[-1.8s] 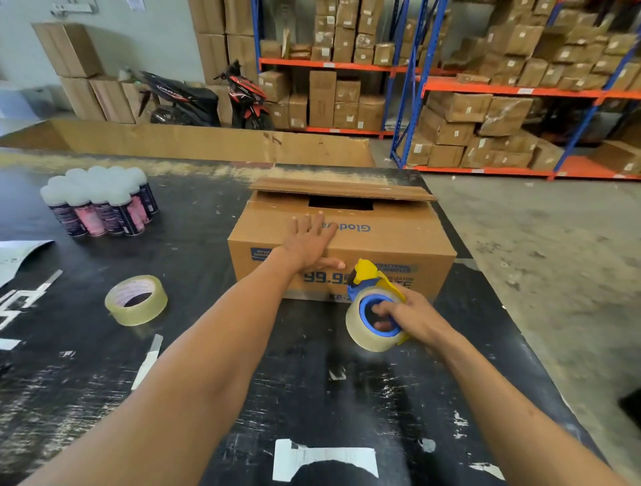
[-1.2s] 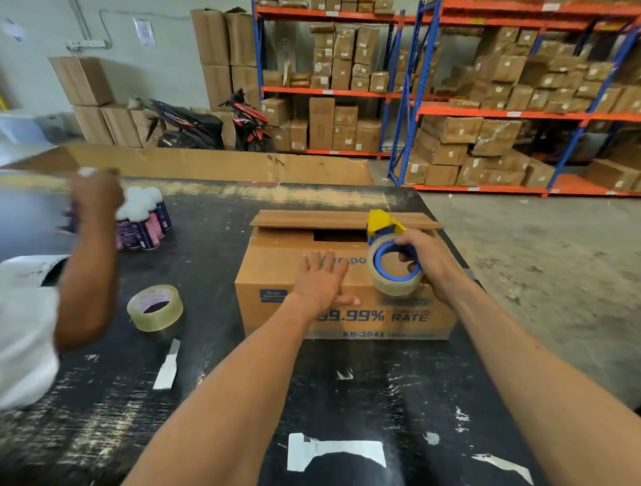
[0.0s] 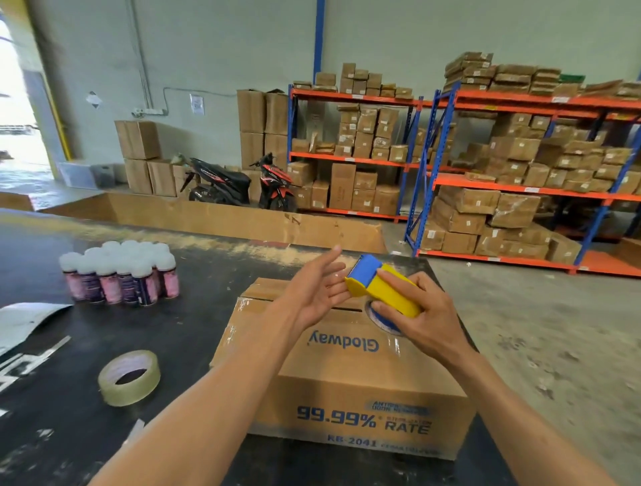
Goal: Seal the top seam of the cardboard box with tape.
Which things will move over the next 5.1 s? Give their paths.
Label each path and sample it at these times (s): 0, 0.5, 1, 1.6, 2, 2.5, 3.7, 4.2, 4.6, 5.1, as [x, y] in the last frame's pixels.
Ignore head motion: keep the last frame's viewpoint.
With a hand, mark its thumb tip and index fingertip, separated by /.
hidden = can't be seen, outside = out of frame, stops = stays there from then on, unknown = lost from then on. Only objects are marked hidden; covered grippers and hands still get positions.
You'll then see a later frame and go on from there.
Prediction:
yellow and blue tape dispenser: [382, 293] [365, 285] [326, 293] [322, 302] [322, 303] [321, 303] [359, 307] [368, 307] [395, 311] [394, 312]
left hand: [343, 251]/[350, 269] [290, 272]/[290, 267] [244, 279]/[230, 270] [245, 299]/[232, 295] [243, 301]/[219, 290] [266, 312]/[251, 297] [322, 326]/[303, 298] [321, 327]/[303, 300] [323, 328]/[305, 300] [364, 339]/[347, 307]
right hand: [378, 304]/[383, 267] [359, 289]/[354, 260] [310, 295]/[301, 277] [308, 303]/[295, 287] [307, 305]/[295, 290] [306, 305]/[294, 290] [345, 306]/[331, 293] [356, 303]/[343, 294] [380, 313]/[364, 300] [376, 311]/[364, 300]

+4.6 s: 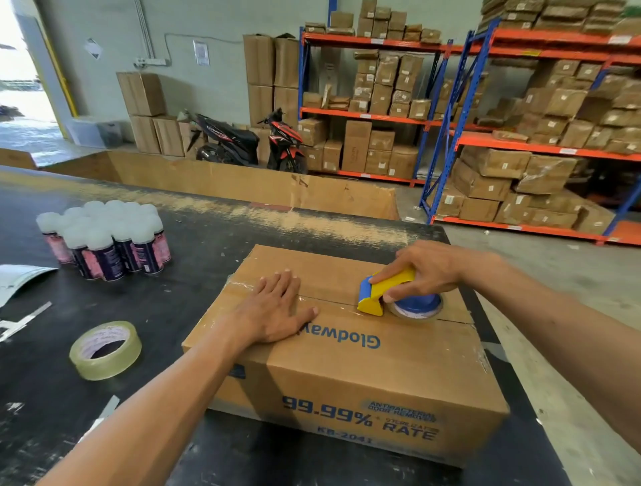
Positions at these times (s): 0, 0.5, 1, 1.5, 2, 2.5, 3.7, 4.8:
brown Glodway cardboard box: [346, 353] [344, 352] [338, 351] [338, 350] [346, 355] [346, 351] [339, 343] [316, 342]
yellow and blue tape dispenser: [401, 293] [400, 293] [443, 303] [445, 303] [505, 327] [500, 327] [534, 358] [367, 352]
left hand: [315, 307]/[297, 273] [362, 322]/[346, 283] [365, 324]/[344, 283] [425, 351]/[386, 293] [428, 359]/[395, 299] [490, 396]/[434, 310] [515, 409]/[470, 328] [331, 414]/[341, 329]
right hand: [382, 294]/[365, 278] [378, 291]/[365, 276] [422, 303]/[406, 286] [420, 298]/[406, 283] [485, 318]/[466, 301] [473, 317]/[456, 298] [519, 367]/[498, 343] [359, 323]/[348, 306]

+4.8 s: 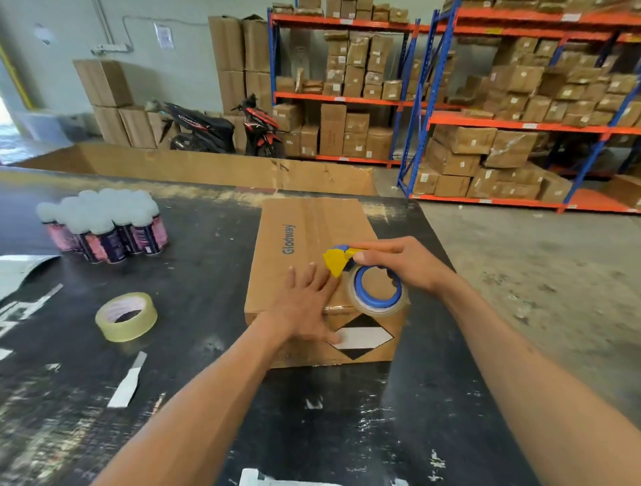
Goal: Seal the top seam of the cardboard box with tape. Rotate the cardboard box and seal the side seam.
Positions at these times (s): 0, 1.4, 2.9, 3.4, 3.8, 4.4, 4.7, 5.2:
brown Glodway cardboard box: [322, 281] [333, 287] stops
yellow and blue tape dispenser: [365, 277] [369, 294] [339, 306] [325, 304] [324, 304] [323, 303] [358, 302] [366, 304]
left hand: [338, 334]/[341, 272] [288, 225]/[334, 266] [267, 288]/[259, 269] [263, 288]/[256, 269] [260, 291]/[244, 246] [287, 307]/[290, 278] [285, 309]/[289, 277] [326, 306]/[323, 261]
right hand: [357, 255]/[348, 245] [364, 313]/[360, 268] [340, 334]/[321, 302] [318, 318]/[300, 288] [316, 318]/[300, 287] [310, 321]/[302, 289] [347, 323]/[336, 288] [362, 319]/[341, 288]

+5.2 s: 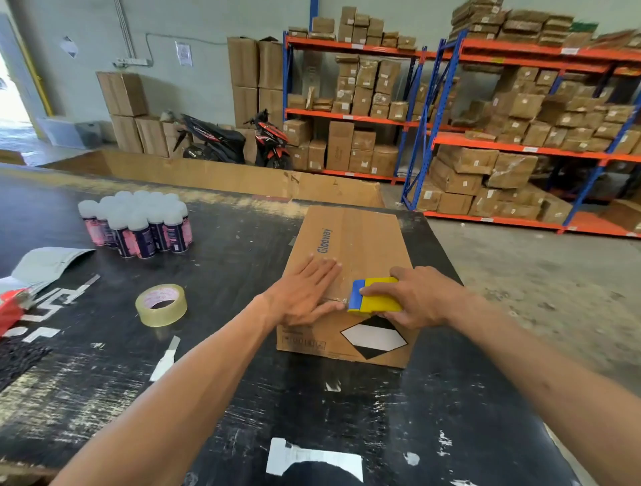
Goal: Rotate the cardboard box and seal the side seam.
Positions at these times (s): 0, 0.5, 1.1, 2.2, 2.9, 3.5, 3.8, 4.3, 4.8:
brown Glodway cardboard box: [348, 285] [351, 284] [353, 282] [353, 279] [351, 279] [347, 279] [346, 277] [338, 291] [356, 297]
yellow and blue tape dispenser: [379, 297] [380, 295] [425, 302] [459, 306] [455, 314] [461, 329] [460, 333] [459, 290] [442, 273]
left hand: [342, 299]/[338, 261] [347, 301]/[345, 271] [357, 304]/[360, 268] [415, 309]/[415, 270] [411, 313]/[413, 280] [426, 293]/[397, 268] [420, 291]/[408, 259] [402, 303]/[358, 266] [349, 320]/[338, 272]
right hand: [375, 309]/[356, 283] [376, 309]/[357, 284] [424, 318]/[400, 293] [467, 327]/[442, 303] [462, 339]/[440, 315] [472, 343]/[459, 330] [471, 343]/[451, 326] [450, 282]/[443, 260] [432, 259]/[434, 239]

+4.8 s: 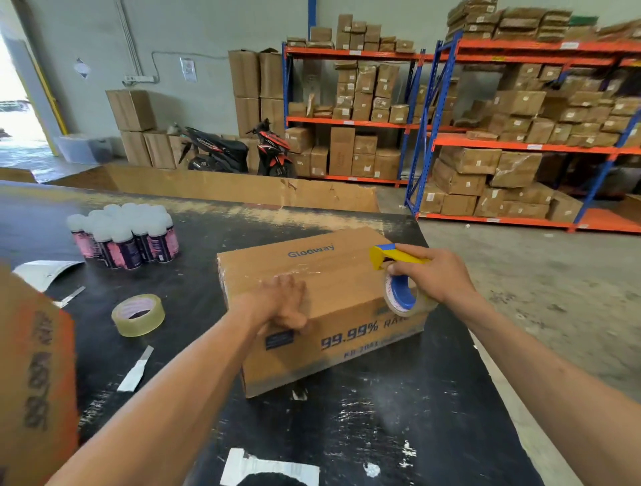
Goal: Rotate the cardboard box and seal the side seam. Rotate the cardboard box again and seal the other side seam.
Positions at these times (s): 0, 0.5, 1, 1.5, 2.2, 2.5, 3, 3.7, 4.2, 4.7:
yellow and blue tape dispenser: [400, 278] [401, 289] [404, 266] [425, 271] [395, 274] [384, 275] [389, 284] [376, 300] [359, 309] [342, 308]
left hand: [311, 327]/[304, 279] [355, 324]/[335, 279] [384, 348]/[362, 286] [402, 360]/[388, 304] [311, 338]/[328, 294] [362, 307]/[344, 282] [332, 321]/[338, 293] [326, 321]/[331, 285] [304, 263]/[326, 283] [303, 295]/[309, 289]
right hand: [387, 263]/[393, 243] [389, 277]/[396, 256] [396, 253]/[406, 234] [418, 257]/[427, 241] [385, 260]/[396, 240] [375, 262]/[385, 244] [381, 274]/[389, 255] [367, 292]/[371, 264] [364, 329]/[350, 291] [336, 327]/[328, 286]

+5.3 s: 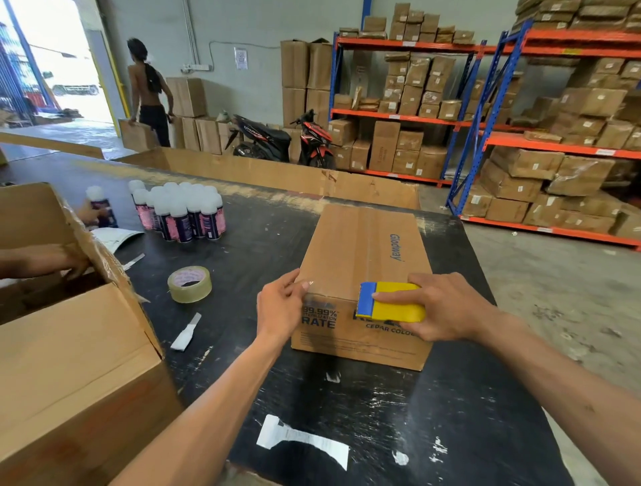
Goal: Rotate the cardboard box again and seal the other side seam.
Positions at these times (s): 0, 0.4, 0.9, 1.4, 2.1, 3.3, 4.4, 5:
yellow and blue tape dispenser: [391, 303] [373, 300] [371, 297] [372, 297] [405, 300] [428, 302] [456, 309] [462, 316]
left hand: [306, 281]/[297, 268] [299, 281]/[291, 270] [313, 278]/[314, 247] [329, 300]/[328, 277] [356, 298]/[355, 267] [376, 303]/[385, 277] [395, 304]/[407, 280] [416, 307]/[416, 279]
right hand: [398, 322]/[374, 297] [372, 310]/[350, 287] [368, 308]/[348, 285] [370, 307]/[348, 282] [408, 313]/[380, 290] [426, 319]/[407, 294] [455, 331]/[438, 300] [461, 340]/[446, 322]

